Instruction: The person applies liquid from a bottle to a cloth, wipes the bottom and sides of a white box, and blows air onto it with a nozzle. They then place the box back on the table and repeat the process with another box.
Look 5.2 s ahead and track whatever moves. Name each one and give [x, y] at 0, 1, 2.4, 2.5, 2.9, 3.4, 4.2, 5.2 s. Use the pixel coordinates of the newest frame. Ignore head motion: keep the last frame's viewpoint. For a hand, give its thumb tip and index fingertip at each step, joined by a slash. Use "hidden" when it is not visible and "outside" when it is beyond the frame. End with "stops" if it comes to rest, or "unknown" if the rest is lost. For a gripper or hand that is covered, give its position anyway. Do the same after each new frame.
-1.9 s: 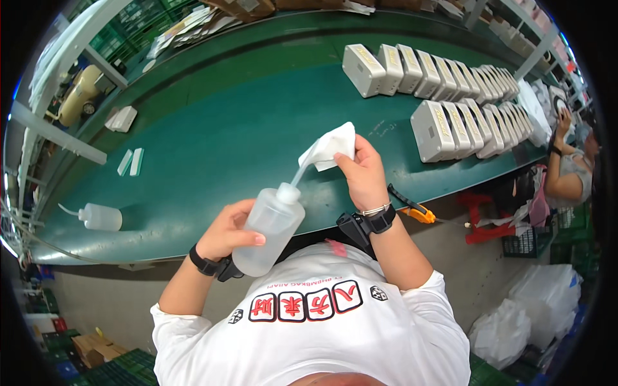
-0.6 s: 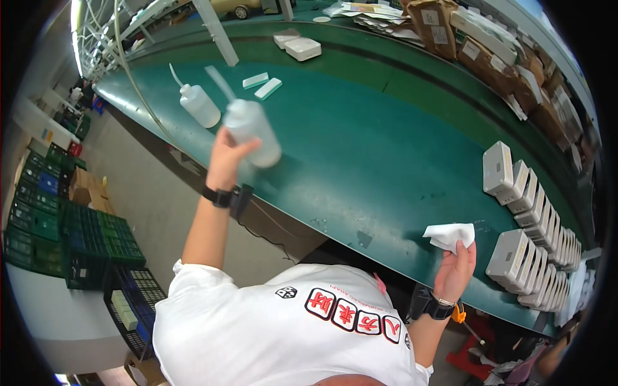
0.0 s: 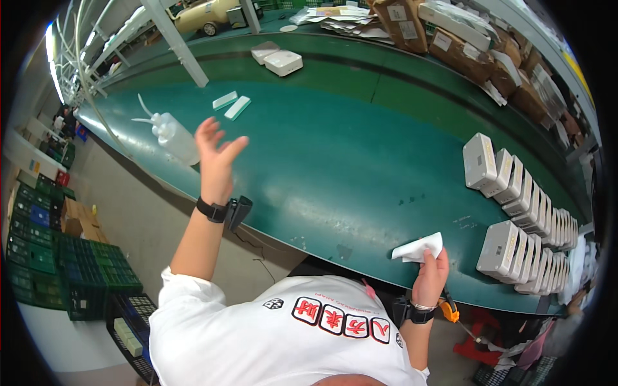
white wiping cloth: [419, 248] [408, 259] [400, 262] [399, 261] [403, 255] [411, 274] [393, 241] [421, 220]
white record-player-style box: [284, 63] [291, 65] hidden hidden hidden [282, 119] stops
white record-player-style box: [265, 52] [265, 52] [304, 57] [312, 55] [364, 80] [355, 224] [339, 251] [233, 247]
orange air blow gun: [448, 309] [448, 309] [448, 309] [448, 309] [448, 309] [448, 309] [448, 309] [457, 324]
left hand: [232, 134]/[200, 124] [270, 65]/[269, 71] [295, 47]/[300, 54] [302, 45]/[308, 51] [333, 71]/[343, 80] [312, 205]/[328, 191] [295, 232]/[315, 215] [200, 238]/[219, 221]
right hand: [429, 251]/[430, 239] [416, 258]/[416, 249] [411, 262]/[409, 256] [409, 261]/[407, 255] [417, 260]/[416, 249] [432, 281]/[427, 266] [387, 270]/[398, 260] [457, 313]/[459, 299]

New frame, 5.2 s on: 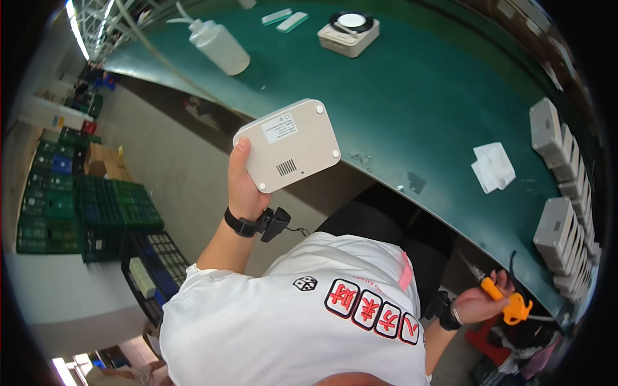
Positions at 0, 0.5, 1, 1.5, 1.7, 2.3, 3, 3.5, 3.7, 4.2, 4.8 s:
white record-player-style box: [287, 145] [233, 174] [238, 210] [217, 188] [219, 188] [231, 163] [525, 100] [535, 112] stops
orange air blow gun: [509, 303] [372, 238] [387, 227] [356, 245] [352, 252] [410, 257] [497, 301] [497, 286] [495, 284] [497, 276] [492, 267]
left hand: [240, 139]/[266, 124] [213, 176]/[214, 156] [216, 200]/[235, 184] [206, 198]/[217, 187] [206, 198]/[218, 189] [227, 175]/[267, 169] [515, 100]/[527, 103] [520, 110]/[532, 121] [518, 109]/[528, 124] [354, 49]/[321, 21] [340, 75]/[307, 21]
right hand: [510, 290]/[512, 274] [383, 251]/[395, 245] [389, 244]/[405, 238] [363, 258]/[380, 249] [362, 253]/[380, 247] [402, 273]/[402, 260] [492, 299]/[481, 288] [492, 283]/[484, 276] [490, 281]/[482, 274] [491, 273]/[481, 266] [481, 263]/[477, 256]

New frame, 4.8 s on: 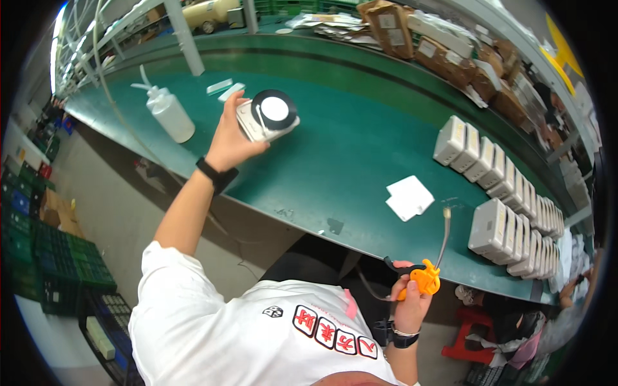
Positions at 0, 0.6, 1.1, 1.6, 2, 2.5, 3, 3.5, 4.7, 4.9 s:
white record-player-style box: [268, 117] [189, 208] [191, 232] [168, 234] [172, 233] [190, 227] [226, 202] [275, 198] [523, 261] [487, 232]
orange air blow gun: [424, 279] [320, 258] [314, 268] [301, 283] [299, 271] [322, 286] [468, 286] [435, 285] stops
left hand: [265, 144]/[240, 97] [196, 234]/[159, 209] [188, 261]/[164, 209] [150, 252]/[170, 231] [170, 250]/[146, 235] [172, 246]/[177, 218] [204, 208]/[250, 206] [238, 201]/[295, 202] [265, 198]/[265, 174] [252, 188]/[249, 166]
right hand: [412, 279]/[406, 274] [326, 267]/[338, 263] [315, 276]/[330, 270] [307, 286]/[318, 278] [300, 286]/[313, 279] [322, 294]/[322, 286] [448, 283]/[451, 269] [395, 286]/[395, 283] [525, 293]/[527, 285] [494, 259]/[497, 253]

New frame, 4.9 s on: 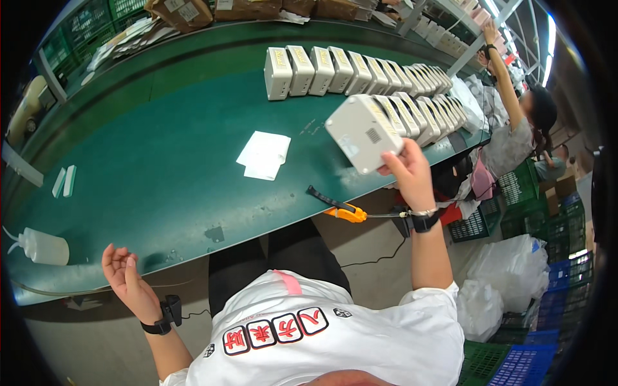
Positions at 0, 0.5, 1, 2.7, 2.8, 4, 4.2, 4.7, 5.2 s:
white record-player-style box: [364, 133] [348, 128] stops
left hand: [130, 261]/[114, 244] [124, 251]/[108, 237] [121, 250]/[106, 238] [135, 230]/[120, 218] [135, 230]/[121, 219] [129, 243]/[119, 231] [130, 244]/[121, 233] [131, 245]/[125, 236] [131, 239]/[122, 230]
right hand: [389, 152]/[390, 143] [351, 151]/[372, 151] [371, 173]/[377, 179] [383, 166]/[380, 173] [383, 165]/[380, 173] [388, 171]/[384, 177] [391, 173]/[386, 179] [403, 180]/[396, 182] [394, 170]/[389, 172]

